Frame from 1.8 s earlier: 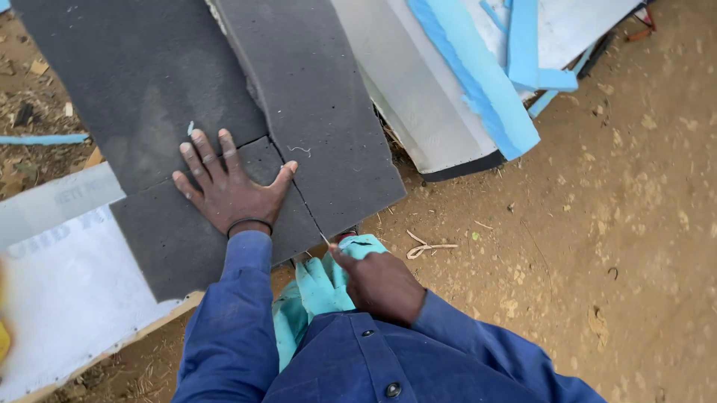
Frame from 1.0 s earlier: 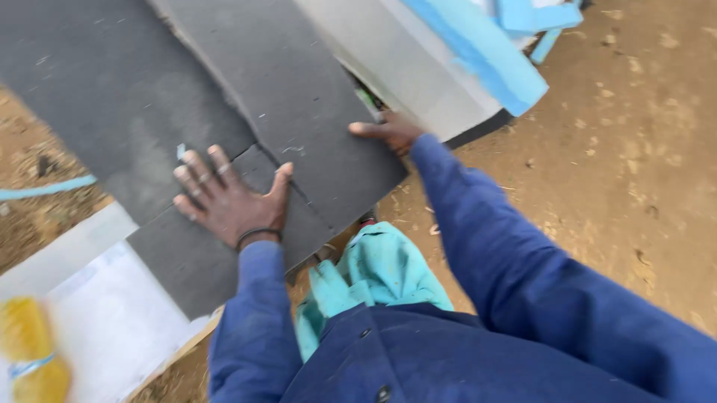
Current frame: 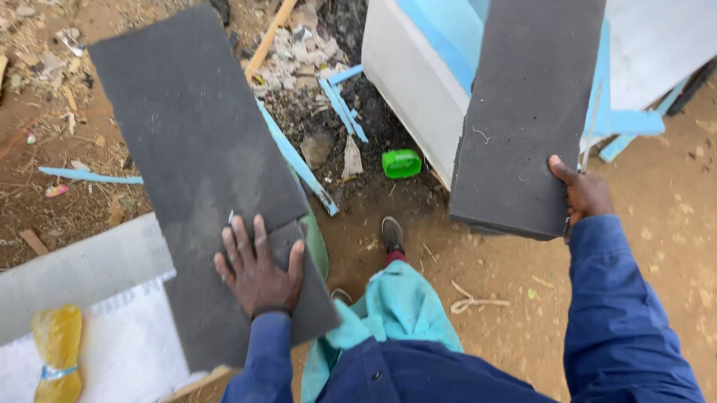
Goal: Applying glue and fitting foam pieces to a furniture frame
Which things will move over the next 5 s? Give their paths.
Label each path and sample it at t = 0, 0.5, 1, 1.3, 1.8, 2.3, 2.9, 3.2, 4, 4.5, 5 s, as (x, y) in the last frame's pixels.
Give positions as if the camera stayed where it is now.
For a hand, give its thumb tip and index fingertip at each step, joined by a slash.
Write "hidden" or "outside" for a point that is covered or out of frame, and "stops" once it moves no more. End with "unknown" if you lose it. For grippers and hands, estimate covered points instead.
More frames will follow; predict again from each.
long-bladed knife: (589, 114) (579, 58) (359, 111) (267, 196) (259, 193) (179, 272) (183, 262) (164, 264) (171, 327) (166, 334) (173, 291)
long dark grey foam slab: (527, 106) (532, 38) hidden hidden hidden hidden hidden hidden hidden hidden hidden
left hand: (298, 245)/(254, 218) (292, 245)/(236, 230) (276, 302)/(232, 358) (283, 305)/(283, 334) (279, 299)/(278, 334) (269, 308)/(269, 342) (270, 309)/(259, 340) (271, 303)/(269, 332) (264, 309)/(266, 334) (267, 306)/(271, 330) (197, 269)/(210, 329)
right hand: (549, 158)/(551, 168) (560, 62)/(536, 80) (361, 159)/(368, 159) (293, 238)/(310, 224) (291, 225)/(310, 214) (230, 281)/(210, 254) (237, 277)/(216, 248) (220, 259)/(199, 243) (200, 294)/(178, 295) (176, 287)/(164, 298) (156, 237)/(152, 268)

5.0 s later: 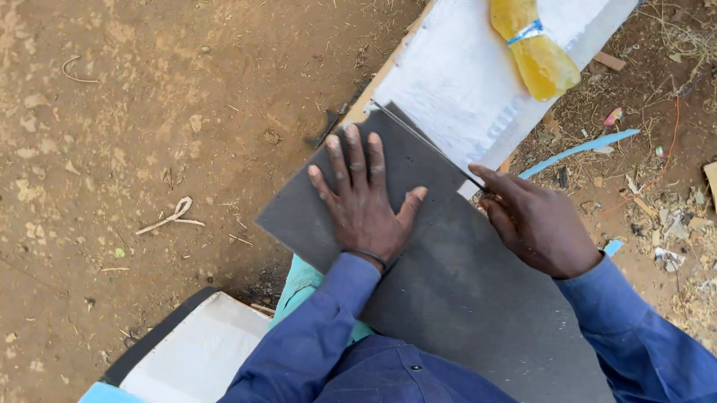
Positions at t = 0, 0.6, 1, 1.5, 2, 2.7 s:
long-bladed knife: (437, 151) (418, 134) (363, 101) (460, 118) (379, 85) (398, 99)
left hand: (424, 187)/(373, 135) (420, 174)/(370, 120) (401, 155)/(349, 101) (385, 138)/(333, 82) (342, 143)/(272, 110) (371, 274)/(349, 257)
right hand: (484, 204)/(472, 167) (477, 195)/(454, 158) (422, 161)/(396, 123) (487, 184)/(490, 134) (394, 141)/(395, 117) (400, 137)/(404, 120)

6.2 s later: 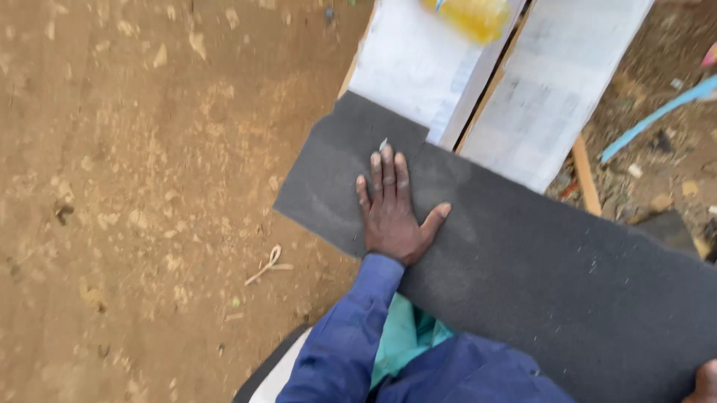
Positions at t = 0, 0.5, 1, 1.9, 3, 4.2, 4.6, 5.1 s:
long-bladed knife: hidden hidden hidden (252, 154) (279, 162) (271, 167) (283, 184) (291, 208)
small dark grey foam strip: hidden hidden hidden hidden hidden hidden (304, 194) (319, 207)
left hand: (448, 205)/(398, 155) (391, 184)/(363, 154) (387, 182)/(351, 157) (287, 195)/(302, 192) (297, 188)/(306, 206) (291, 189)/(295, 194) (292, 188)/(293, 193) (298, 188)/(291, 192)

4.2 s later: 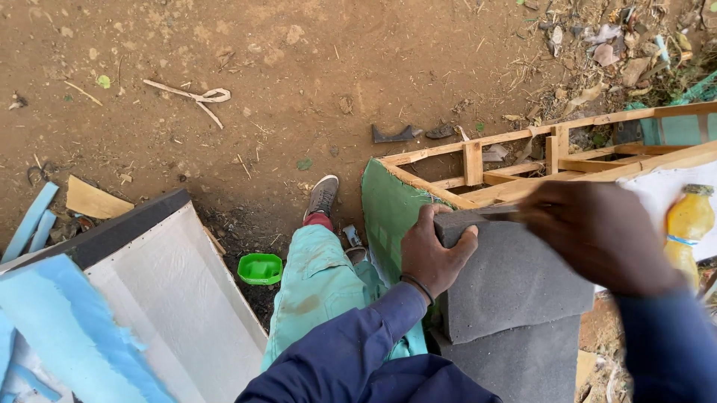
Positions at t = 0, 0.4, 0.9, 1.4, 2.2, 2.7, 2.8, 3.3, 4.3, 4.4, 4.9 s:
long-bladed knife: (506, 214) (495, 239) (505, 293) (512, 338) (491, 388) outside outside outside outside outside outside
small dark grey foam strip: hidden (455, 227) (459, 257) (456, 269) (447, 263) (448, 272) (446, 272) (446, 285) (335, 393) (335, 393) hidden
left hand: (472, 230)/(448, 216) (471, 227)/(447, 213) (471, 230)/(448, 212) (469, 229)/(448, 212) (459, 325)/(435, 313) (457, 329)/(428, 310) (455, 333)/(426, 311) (456, 353)/(428, 324) (450, 400)/(435, 360) (452, 387)/(434, 363) (454, 388)/(430, 356)
right hand: (522, 217)/(525, 216) (506, 238)/(505, 239) (523, 301)/(522, 307) (559, 368)/(541, 350) (509, 401)/(514, 399) outside outside outside outside outside outside

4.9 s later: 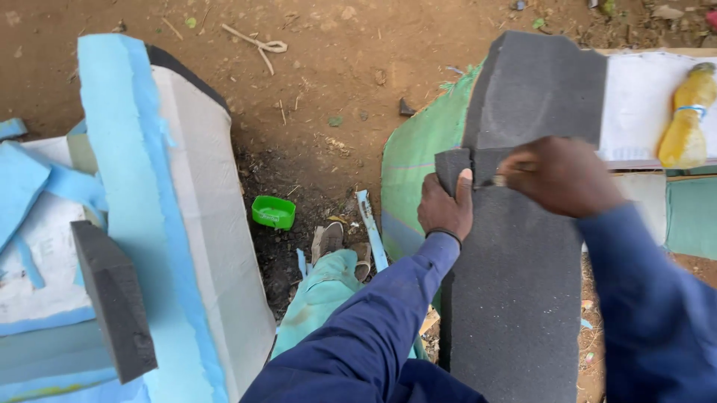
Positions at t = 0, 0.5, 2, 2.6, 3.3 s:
long-bladed knife: (493, 181) (500, 207) (510, 269) (489, 259) (490, 289)
left hand: (467, 175)/(442, 178) (466, 177)/(441, 183) (474, 177)/(442, 176) (475, 272)/(453, 271) (475, 274)/(439, 256)
right hand: (503, 175)/(504, 177) (518, 210)/(511, 203) (537, 279)/(521, 279) (496, 258)/(490, 252) (497, 287)/(497, 285)

